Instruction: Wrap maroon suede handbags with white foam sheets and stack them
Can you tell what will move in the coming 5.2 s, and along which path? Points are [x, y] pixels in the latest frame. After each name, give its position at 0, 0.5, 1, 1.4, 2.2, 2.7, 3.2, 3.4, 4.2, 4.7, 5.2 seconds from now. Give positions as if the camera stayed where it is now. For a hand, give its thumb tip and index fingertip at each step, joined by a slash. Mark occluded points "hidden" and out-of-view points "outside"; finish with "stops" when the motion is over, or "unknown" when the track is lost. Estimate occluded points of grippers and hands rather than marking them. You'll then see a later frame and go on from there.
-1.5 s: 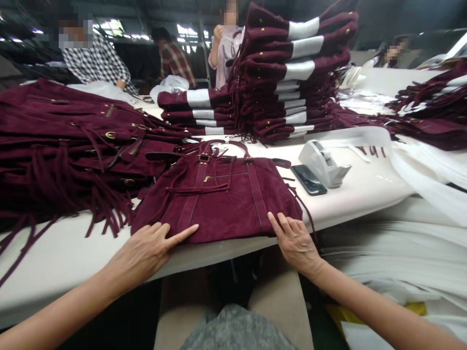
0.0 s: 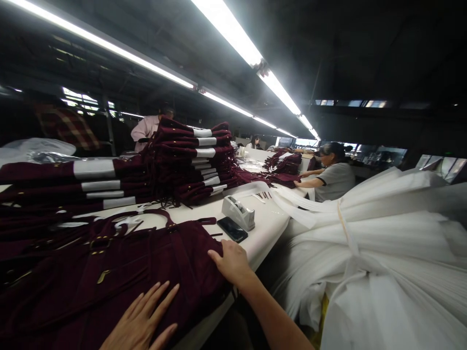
maroon suede handbag: [128, 277] [92, 323] [97, 322] [99, 320] [139, 309] [146, 303] [143, 304] [144, 306] [154, 305] [139, 309] [121, 329]
left hand: [170, 327]/[177, 291] [174, 328]/[177, 291] [173, 329]/[178, 291] [173, 329]/[179, 292] outside/[49, 323] outside outside outside outside outside outside
right hand: [210, 254]/[218, 247] [210, 257]/[216, 256] [214, 259]/[220, 256] [207, 243]/[207, 229] [194, 259]/[198, 245] [193, 262]/[197, 248] [192, 263]/[196, 249] [193, 262]/[196, 249] [184, 266]/[183, 255] outside outside/[37, 277]

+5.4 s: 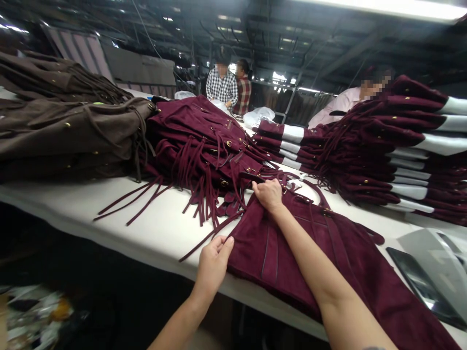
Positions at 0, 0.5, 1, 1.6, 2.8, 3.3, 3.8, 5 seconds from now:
maroon suede handbag: [306, 258] [300, 252] [321, 272] [327, 264] [414, 280] [427, 285] [394, 276] [428, 279]
left hand: [233, 237]/[234, 249] [239, 246]/[240, 251] [239, 250]/[226, 262] [231, 253]/[220, 250] unknown
right hand: [253, 183]/[258, 192] [268, 176]/[267, 191] [275, 171]/[274, 188] [239, 198]/[239, 186] [384, 314]/[385, 288] [396, 290]/[378, 277] [382, 299]/[385, 277] [375, 280]/[360, 252]

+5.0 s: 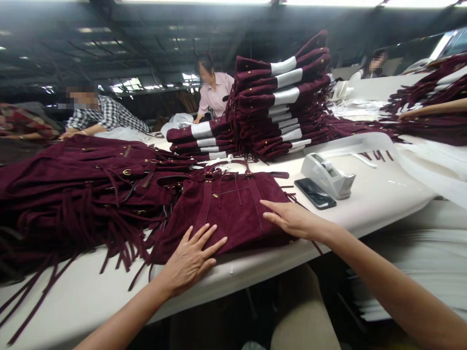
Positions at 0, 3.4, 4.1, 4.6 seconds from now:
maroon suede handbag: [223, 214] [275, 193] stops

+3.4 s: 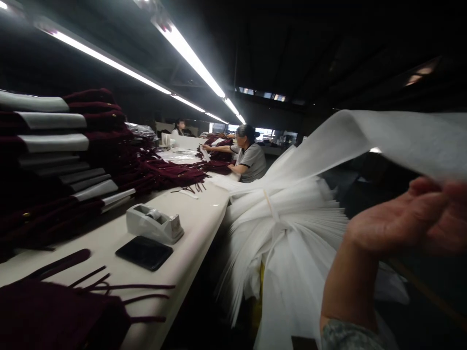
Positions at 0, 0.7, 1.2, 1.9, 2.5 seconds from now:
white foam sheet: [358, 134] outside hidden outside outside

